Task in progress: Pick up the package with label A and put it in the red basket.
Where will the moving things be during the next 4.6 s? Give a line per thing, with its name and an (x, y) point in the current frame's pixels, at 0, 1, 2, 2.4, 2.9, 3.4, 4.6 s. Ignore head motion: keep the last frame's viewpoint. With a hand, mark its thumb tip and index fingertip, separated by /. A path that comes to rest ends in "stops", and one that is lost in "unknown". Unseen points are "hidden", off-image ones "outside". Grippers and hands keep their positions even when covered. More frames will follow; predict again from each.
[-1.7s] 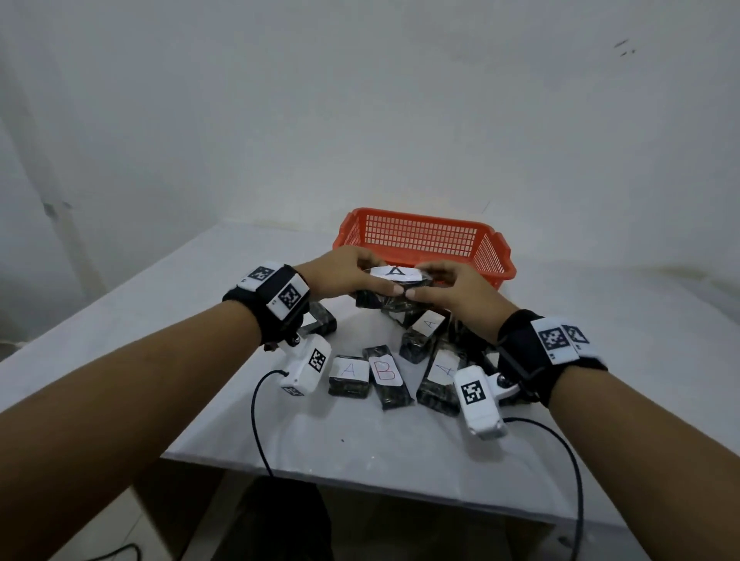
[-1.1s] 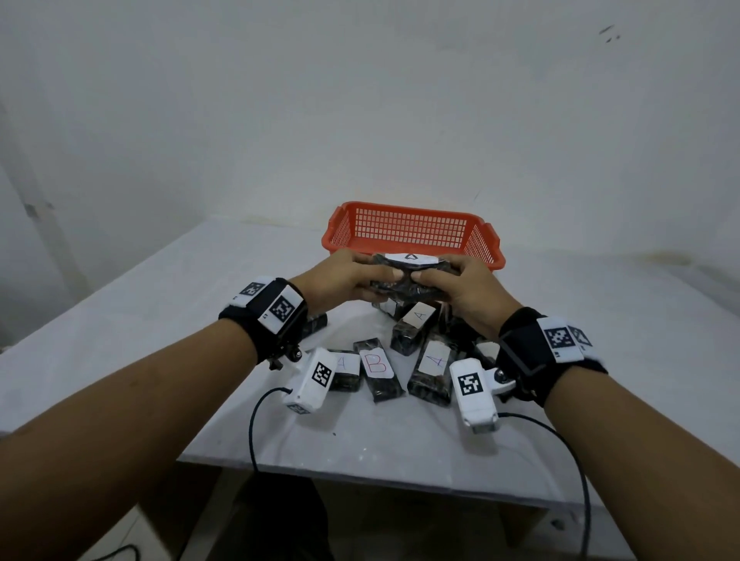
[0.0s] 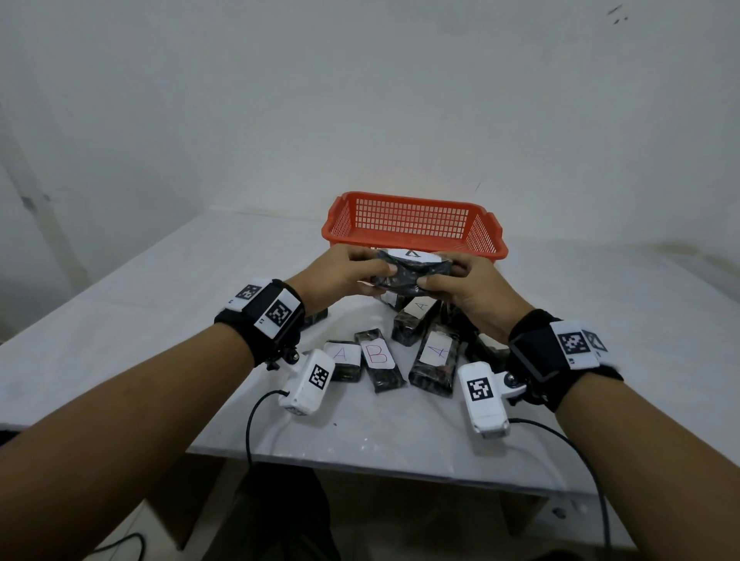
left hand: (391, 269)/(394, 268) (394, 266)/(399, 268) (398, 292)/(397, 252) (398, 268)/(404, 263) (397, 261)/(401, 263) (401, 272)/(403, 266) (397, 280)/(400, 259)
right hand: (419, 283)/(423, 262) (435, 273)/(431, 266) (427, 272)/(421, 270) (431, 274)/(428, 263) (420, 278)/(419, 268) (433, 265)/(424, 269) (429, 267)/(422, 261)

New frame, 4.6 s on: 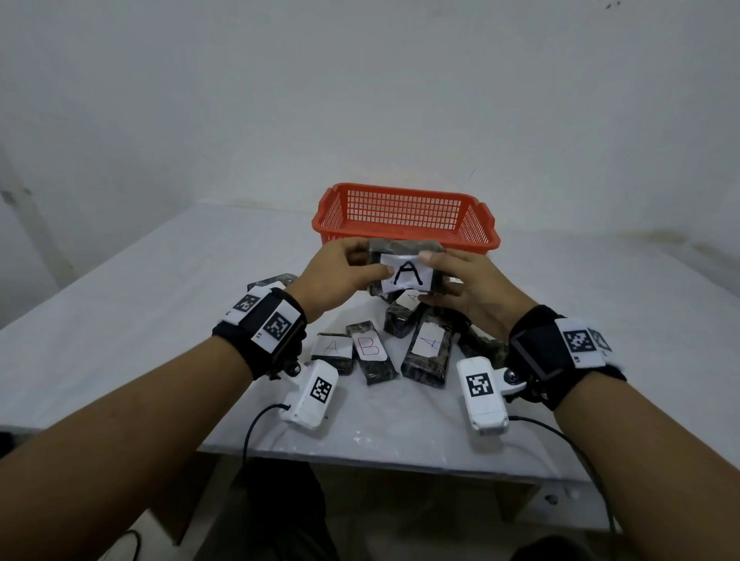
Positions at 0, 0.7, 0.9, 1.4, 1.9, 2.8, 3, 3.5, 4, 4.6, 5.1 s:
dark wrapped package with bold black A label: (406, 267) (411, 262) (411, 264) (416, 265) (406, 267) (409, 268) (410, 271) (411, 271) (411, 270) (420, 250) (407, 266)
left hand: (388, 271)/(390, 250) (393, 261)/(397, 258) (392, 260)/(396, 263) (401, 269)/(401, 260) (389, 274)/(389, 249) (388, 257)/(390, 259) (390, 261)/(395, 260) (392, 265)/(395, 260) (388, 282)/(391, 257) (404, 276)/(403, 246) (395, 267)/(400, 259)
right hand: (419, 257)/(413, 252) (420, 254)/(417, 255) (421, 260)/(418, 256) (415, 264)/(415, 253) (414, 271)/(421, 248) (420, 266)/(416, 263) (421, 276)/(418, 268) (416, 277)/(416, 266) (435, 257)/(424, 246) (424, 252)/(413, 249) (420, 263)/(413, 264)

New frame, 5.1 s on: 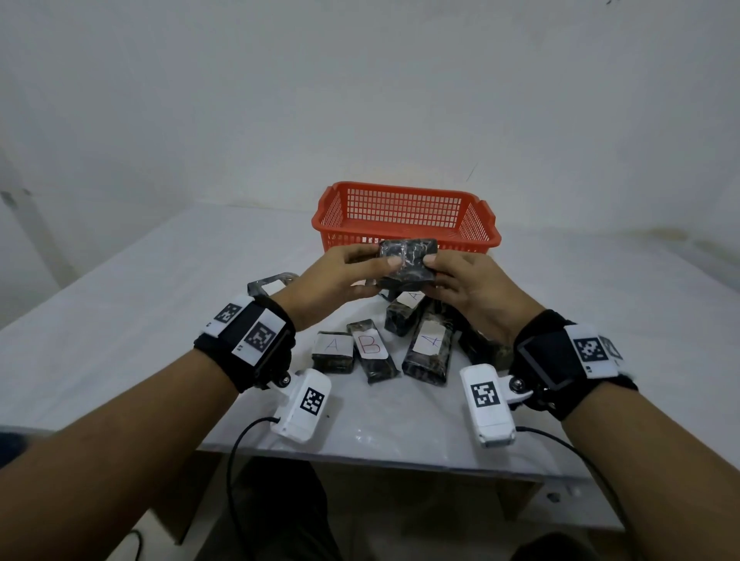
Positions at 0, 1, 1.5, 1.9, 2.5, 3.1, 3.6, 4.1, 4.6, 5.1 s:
dark wrapped package with bold black A label: (408, 263) (407, 280) (407, 276) (403, 280) (412, 263) (410, 260) (396, 235) (404, 182) (385, 173) (375, 203)
left hand: (396, 263)/(401, 256) (403, 288)/(410, 260) (402, 308)/(395, 241) (403, 266)/(393, 236) (399, 251)/(406, 260) (400, 245)/(411, 253) (379, 215)/(398, 239) (392, 165)/(384, 173) (372, 165)/(369, 168) (355, 203)/(355, 203)
right hand: (420, 259)/(414, 261) (423, 282)/(416, 260) (423, 256)/(411, 260) (424, 242)/(423, 237) (419, 247)/(411, 252) (404, 258)/(399, 253) (418, 249)/(420, 236) (420, 181)/(426, 184) (394, 169)/(399, 175) (383, 189)/(391, 199)

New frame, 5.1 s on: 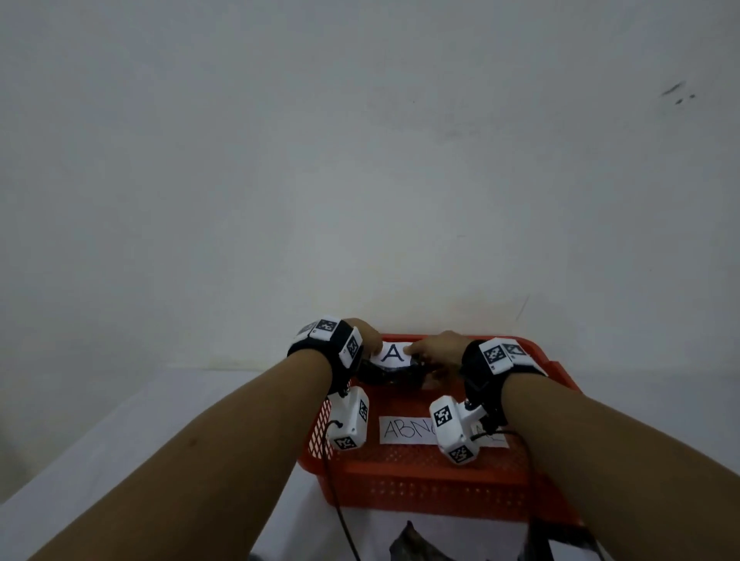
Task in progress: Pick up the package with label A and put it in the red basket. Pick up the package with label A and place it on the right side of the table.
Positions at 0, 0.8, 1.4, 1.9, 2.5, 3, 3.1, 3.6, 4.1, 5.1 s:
dark wrapped package with bold black A label: (393, 362) (394, 382) (383, 384) stops
slim dark package with thin blue A label: outside outside outside outside outside outside outside outside (485, 536) outside
left hand: (365, 357)/(366, 354) (369, 367)/(361, 372) (373, 333)/(364, 335) (393, 302)/(381, 286) outside/(418, 502) outside outside outside outside outside
right hand: (402, 346)/(415, 357) (400, 372)/(410, 377) (415, 344)/(431, 354) (416, 328)/(429, 294) outside/(476, 499) outside outside outside outside outside

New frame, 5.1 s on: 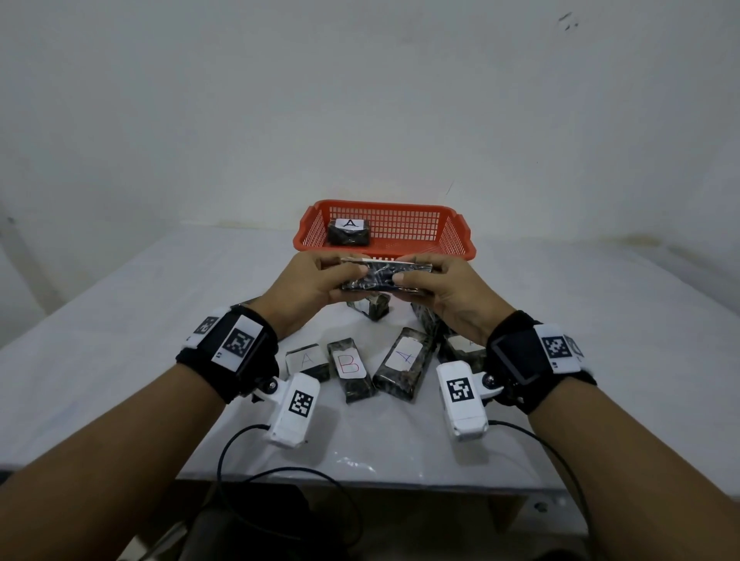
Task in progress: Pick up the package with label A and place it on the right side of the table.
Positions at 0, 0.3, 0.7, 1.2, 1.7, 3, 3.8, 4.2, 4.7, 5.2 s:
slim dark package with thin blue A label: (385, 274) (384, 277) (383, 284) (382, 284) (380, 283) (384, 293) (387, 297) (388, 302) stops
left hand: (361, 270)/(372, 265) (358, 273)/(369, 269) (361, 285)/(367, 275) (359, 284)/(367, 278) (355, 286)/(364, 279) (356, 292)/(364, 289) (355, 294)/(365, 287) (361, 304)/(366, 284) (363, 296)/(371, 295) (362, 296)/(370, 293)
right hand: (396, 282)/(395, 269) (397, 284)/(395, 269) (391, 287)/(394, 271) (389, 295)/(391, 273) (402, 298)/(396, 276) (399, 287)/(393, 283) (402, 303)/(397, 288) (410, 292)/(404, 288) (408, 293)/(402, 290) (393, 310)/(391, 295)

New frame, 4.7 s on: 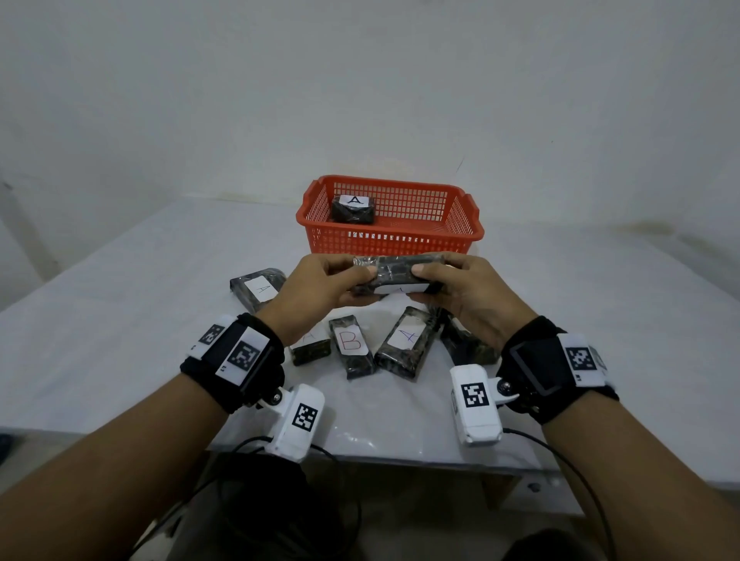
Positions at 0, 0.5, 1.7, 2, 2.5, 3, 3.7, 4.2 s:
left hand: (370, 270)/(377, 270) (369, 269)/(376, 267) (376, 278)/(385, 281) (374, 280)/(380, 283) (381, 282)/(382, 273) (384, 282)/(388, 273) (392, 300)/(390, 269) (406, 300)/(399, 265)
right hand: (416, 268)/(410, 265) (400, 285)/(398, 270) (416, 277)/(413, 273) (416, 273)/(408, 275) (412, 285)/(408, 277) (426, 274)/(416, 273) (445, 266)/(424, 258) (421, 263)/(402, 266)

